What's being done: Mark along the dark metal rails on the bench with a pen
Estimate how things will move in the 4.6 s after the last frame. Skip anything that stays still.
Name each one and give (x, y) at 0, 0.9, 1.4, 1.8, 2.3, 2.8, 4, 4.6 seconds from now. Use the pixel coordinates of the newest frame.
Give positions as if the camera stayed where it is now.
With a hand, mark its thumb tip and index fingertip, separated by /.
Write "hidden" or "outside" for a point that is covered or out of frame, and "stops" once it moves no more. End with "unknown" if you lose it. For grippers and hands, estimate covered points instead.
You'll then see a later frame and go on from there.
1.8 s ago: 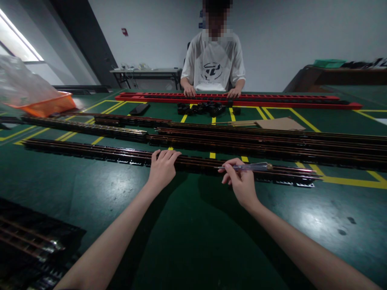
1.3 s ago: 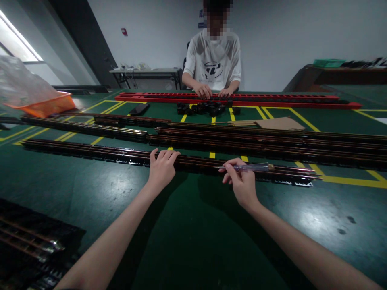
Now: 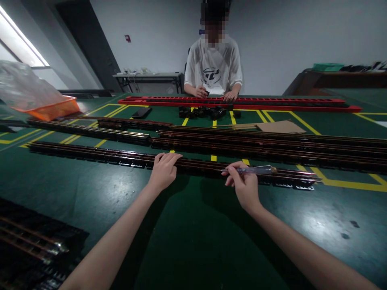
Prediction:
long dark rail with copper strips: (168, 162) (168, 163) (164, 162) (159, 162) (155, 161) (155, 161) (154, 161) (150, 160)
left hand: (173, 165)/(182, 157) (184, 166)/(182, 158) (180, 164)/(185, 157) (176, 165)/(186, 157) (172, 164)/(184, 158) (179, 167)/(185, 158) (183, 165)/(186, 158) (180, 165)/(187, 158)

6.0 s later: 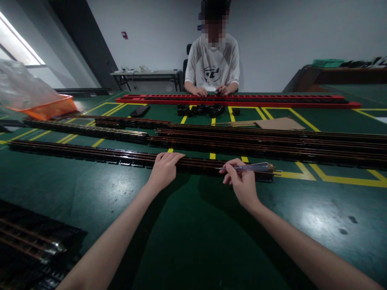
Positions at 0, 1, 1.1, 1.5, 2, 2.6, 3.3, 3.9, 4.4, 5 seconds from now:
long dark rail with copper strips: (141, 159) (141, 159) (141, 159) (140, 158) (137, 158) (135, 158) (135, 158) (133, 157) stops
left hand: (172, 163)/(185, 156) (186, 166)/(183, 158) (185, 166)/(183, 158) (184, 165)/(185, 157) (182, 164)/(185, 156) stops

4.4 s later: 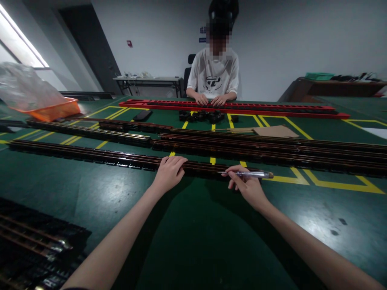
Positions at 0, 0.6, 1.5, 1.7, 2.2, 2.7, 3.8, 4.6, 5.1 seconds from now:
clear-barreled pen: (249, 174) (250, 174) (252, 175) (252, 174) (255, 174) (258, 173) (258, 173) (262, 173) (262, 173)
right hand: (229, 172)/(226, 174) (231, 172)/(229, 175) (232, 172)/(230, 174) (233, 172)/(231, 174) (235, 171)/(233, 173) (236, 170)/(235, 173) (236, 170)/(235, 173) (240, 169)/(239, 173) (240, 169)/(239, 173)

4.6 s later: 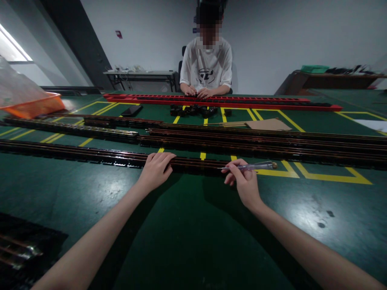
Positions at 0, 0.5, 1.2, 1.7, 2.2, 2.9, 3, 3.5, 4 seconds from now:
clear-barreled pen: (250, 167) (250, 167) (250, 167) (250, 167) (249, 167) (260, 167) (261, 167) (265, 168) (268, 168)
right hand: (228, 164)/(227, 168) (228, 163)/(227, 167) (227, 164)/(227, 168) (228, 163)/(226, 168) (228, 164)/(227, 168) (238, 164)/(236, 168) (239, 164)/(237, 167) (243, 164)/(241, 168) (246, 164)/(244, 168)

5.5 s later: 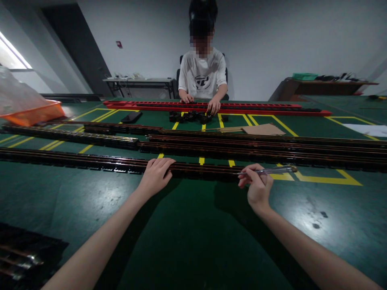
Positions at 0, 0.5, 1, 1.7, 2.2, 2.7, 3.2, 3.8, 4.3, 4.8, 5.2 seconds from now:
clear-barreled pen: (267, 171) (267, 172) (266, 172) (279, 173) (282, 174) (286, 174) (290, 175) (292, 175) (290, 183) (216, 182) (204, 177)
long dark rail with copper strips: (117, 164) (117, 164) (118, 164) (120, 164) (120, 165) (120, 165) (120, 164) (120, 164) (113, 164) (118, 163) (125, 162)
right hand: (246, 168)/(244, 172) (244, 168)/(243, 173) (245, 169)/(243, 174) (256, 170)/(253, 174) (261, 171)/(258, 174) (262, 171)/(260, 174) (267, 170)/(266, 174) (268, 171)/(266, 174) (263, 171)/(259, 173) (208, 172)/(205, 173) (208, 173)/(199, 169)

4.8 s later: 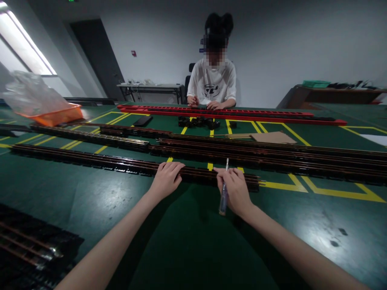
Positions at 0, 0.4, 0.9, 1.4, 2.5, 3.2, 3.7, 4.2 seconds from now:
clear-barreled pen: (225, 188) (212, 182) (240, 175) (241, 179) (238, 175) (232, 174) stops
long dark rail with copper strips: (132, 165) (138, 164) (162, 163) (178, 166) (197, 169) (201, 170) (208, 171) (221, 174)
left hand: (179, 173)/(185, 167) (180, 172)/(187, 166) (207, 171)/(211, 163) (208, 168)/(206, 163) (205, 166)/(205, 163) stops
right hand: (218, 178)/(214, 179) (217, 179)/(208, 175) (245, 177)/(237, 172) (243, 178)/(237, 175) (239, 178)/(233, 170) (234, 177)/(230, 168) (227, 176)/(228, 168) (236, 180)/(229, 172)

